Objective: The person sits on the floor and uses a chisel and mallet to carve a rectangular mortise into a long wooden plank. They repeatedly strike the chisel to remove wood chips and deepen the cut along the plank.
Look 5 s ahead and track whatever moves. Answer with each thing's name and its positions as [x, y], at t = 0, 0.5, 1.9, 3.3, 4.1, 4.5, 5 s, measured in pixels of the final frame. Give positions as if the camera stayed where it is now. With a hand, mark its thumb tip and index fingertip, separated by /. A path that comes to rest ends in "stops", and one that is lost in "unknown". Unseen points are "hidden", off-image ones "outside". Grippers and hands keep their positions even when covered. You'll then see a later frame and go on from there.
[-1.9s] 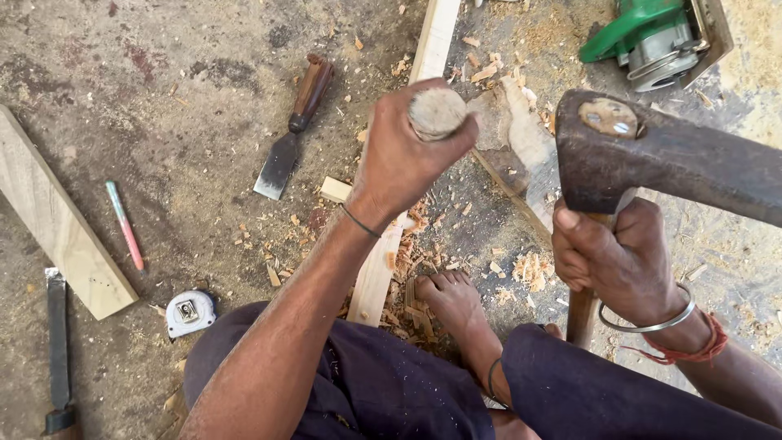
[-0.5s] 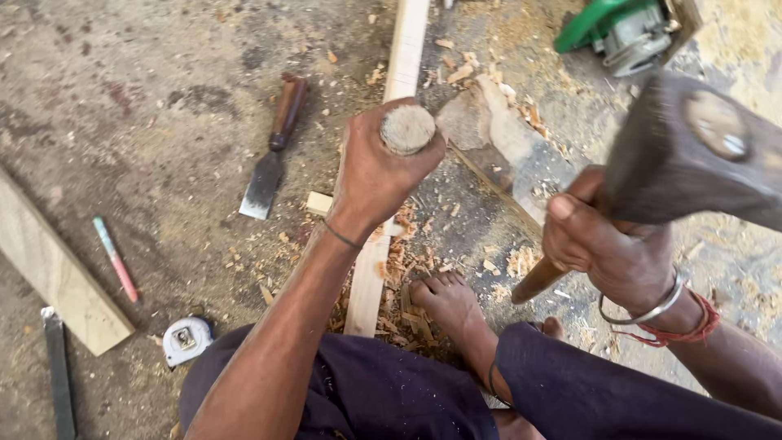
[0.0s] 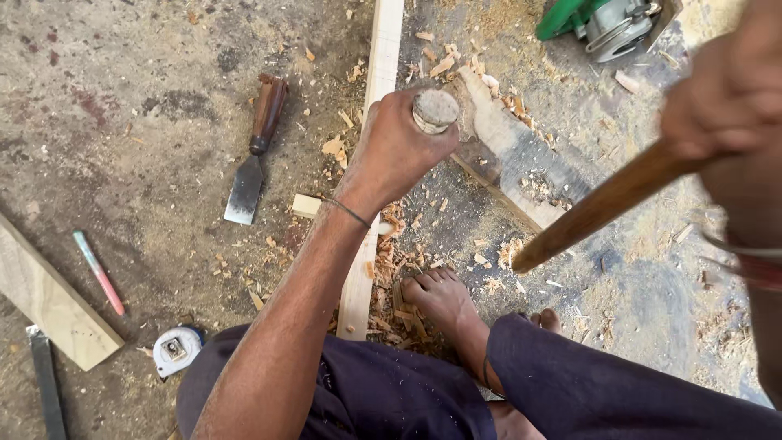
chisel with round worn wooden handle: [434, 111] [429, 278] [403, 162] [413, 127] [418, 139] [358, 312] [332, 126]
iron adze hammer with wooden handle: [660, 165] [549, 160] [463, 137] [500, 117] [573, 174] [571, 218] [588, 216]
left hand: [454, 132]/[447, 108] [442, 274]/[443, 238] [437, 181]/[424, 161] [438, 152]/[425, 124] [438, 155]/[428, 142] [389, 320]/[384, 311] [377, 115]/[364, 130]
right hand: [649, 31]/[616, 87] [531, 175]/[553, 225] [455, 172]/[481, 190] [497, 161]/[495, 160] [512, 199]/[515, 207] [512, 215]/[520, 232] [529, 202]/[530, 219]

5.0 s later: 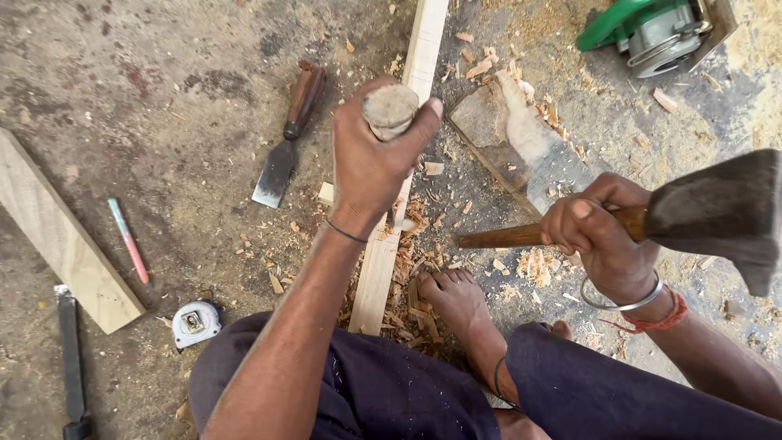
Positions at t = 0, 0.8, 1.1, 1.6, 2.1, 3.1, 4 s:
chisel with round worn wooden handle: [390, 111] [426, 83] [432, 99] [438, 130] [422, 147] [347, 156] [381, 127]
iron adze hammer with wooden handle: [648, 222] [616, 129] [659, 146] [526, 133] [498, 143] [628, 239] [625, 245]
left hand: [438, 103]/[421, 117] [452, 98]/[452, 92] [457, 110]/[453, 99] [472, 142]/[463, 110] [460, 162]/[454, 150] [441, 137]/[408, 133] [438, 128]/[423, 126]
right hand: [584, 204]/[581, 223] [441, 291]/[433, 275] [442, 289]/[430, 270] [447, 285]/[437, 269] [470, 218]/[477, 217] [569, 211]/[572, 234] [432, 288]/[418, 274]

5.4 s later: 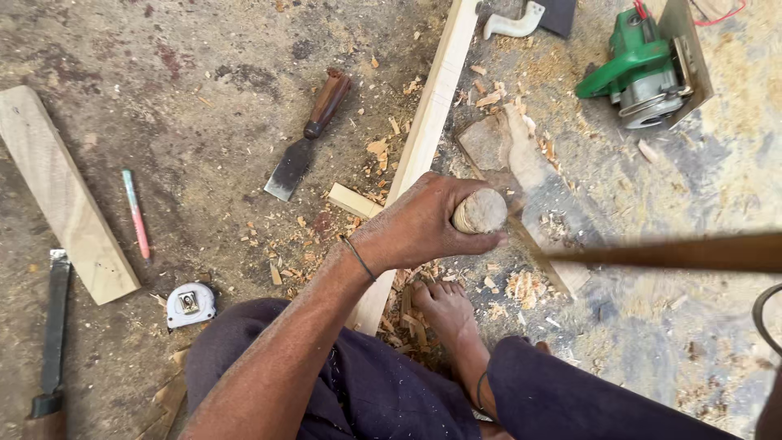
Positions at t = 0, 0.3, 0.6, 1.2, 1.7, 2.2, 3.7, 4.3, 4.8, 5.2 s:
chisel with round worn wooden handle: [480, 211] [463, 215] [487, 198] [399, 153] [423, 168] [450, 171] [452, 199] [445, 146] [416, 289] [412, 172]
iron adze hammer with wooden handle: [715, 253] [550, 242] [655, 245] [621, 268] [638, 285] [632, 285] [573, 173] [582, 204] [616, 253] [622, 259]
left hand: [494, 246]/[491, 222] [489, 239]/[493, 203] [501, 218]/[502, 185] [456, 157]/[437, 164] [468, 170]/[448, 181] [491, 174]/[474, 179] [487, 212]/[473, 197] [482, 166]/[465, 157] [444, 297]/[444, 276] [462, 170]/[440, 182]
right hand: [425, 299]/[412, 279] [523, 263]/[522, 235] [580, 233]/[576, 245] [570, 244]/[566, 264] [585, 258]/[584, 280] [577, 264]/[573, 284] [431, 298]/[422, 281] [521, 218]/[530, 237] [574, 234]/[573, 257] [583, 235]/[577, 257]

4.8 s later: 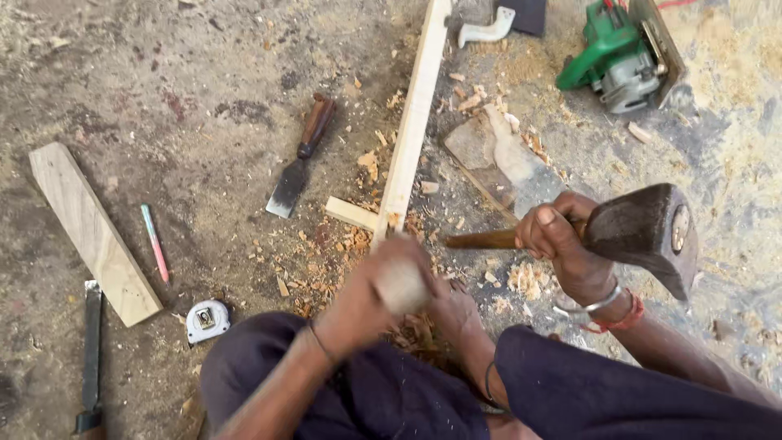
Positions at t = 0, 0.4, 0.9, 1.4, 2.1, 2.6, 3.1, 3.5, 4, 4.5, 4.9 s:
chisel with round worn wooden handle: [402, 286] [385, 177] [406, 180] [451, 190] [434, 216] [411, 347] [397, 175] [398, 177] [409, 180] [441, 178] [456, 195]
iron adze hammer with wooden handle: [593, 232] [598, 237] [604, 246] [658, 175] [525, 220] [590, 264] [608, 255] [618, 272] [614, 267] [620, 261] [618, 183]
left hand: [430, 291]/[427, 271] [431, 169]/[412, 183] [452, 189]/[435, 196] [473, 208]/[469, 188] [461, 230]/[457, 210] [426, 343]/[436, 328] [441, 167]/[428, 171] [438, 175]/[426, 177] [444, 180]/[432, 183] [477, 194]/[467, 188] [480, 217]/[484, 190]
right hand: [550, 219]/[554, 242] [558, 219]/[557, 241] [560, 237]/[560, 255] [593, 197]/[559, 222] [509, 255]/[504, 216] [535, 243]/[534, 257] [561, 240]/[561, 266] [566, 248]/[565, 275] [569, 247]/[566, 271] [555, 254]/[558, 275] [561, 217]/[558, 244]

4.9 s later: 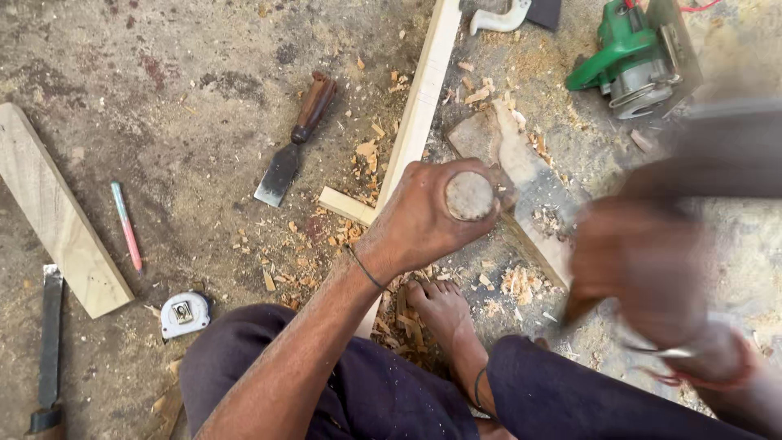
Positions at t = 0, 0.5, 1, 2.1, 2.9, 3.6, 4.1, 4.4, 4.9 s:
chisel with round worn wooden handle: [468, 197] [461, 198] [456, 205] [431, 264] [361, 174] [390, 186] [439, 209] [432, 198] [420, 180]
iron adze hammer with wooden handle: [654, 202] [647, 232] [707, 210] [596, 264] [605, 279] [585, 290] [602, 269] [518, 243] [514, 233]
left hand: [493, 222]/[499, 194] [498, 226]/[488, 192] [487, 234]/[479, 205] [474, 266]/[470, 246] [418, 171]/[408, 181] [441, 188]/[421, 202] [476, 228]/[458, 225] [483, 236]/[480, 196] [480, 238]/[473, 196]
right hand: [588, 233]/[579, 259] [426, 286]/[415, 267] [420, 296]/[409, 275] [534, 247]/[537, 264] [543, 252]/[546, 275] [409, 305]/[398, 290] [413, 303]/[404, 290] stops

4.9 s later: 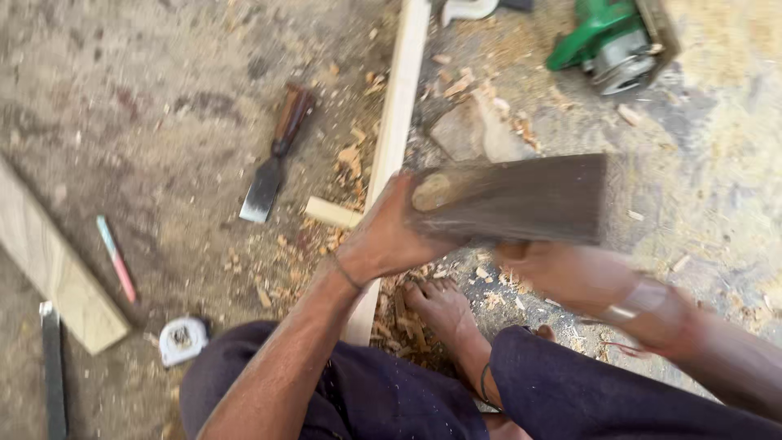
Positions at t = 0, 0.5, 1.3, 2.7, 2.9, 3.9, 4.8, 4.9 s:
chisel with round worn wooden handle: [405, 180] [393, 164] [464, 238] [406, 292] [358, 245] [418, 270] [405, 168] [395, 94]
iron adze hammer with wooden handle: [513, 220] [691, 221] [543, 257] [594, 262] [597, 261] [529, 294] [557, 238] [562, 235]
left hand: [470, 233]/[460, 191] [435, 175]/[422, 168] [491, 265]/[486, 237] [443, 300]/[432, 283] [434, 217]/[407, 222] [449, 274]/[438, 244] [439, 152]/[418, 134] [437, 116]/[388, 94]
right hand: [419, 298]/[410, 284] [420, 296]/[410, 284] [417, 302]/[400, 287] [538, 248]/[542, 267] [542, 244]/[545, 261] [478, 278]/[489, 276] [504, 232]/[506, 239] [510, 228]/[517, 243]

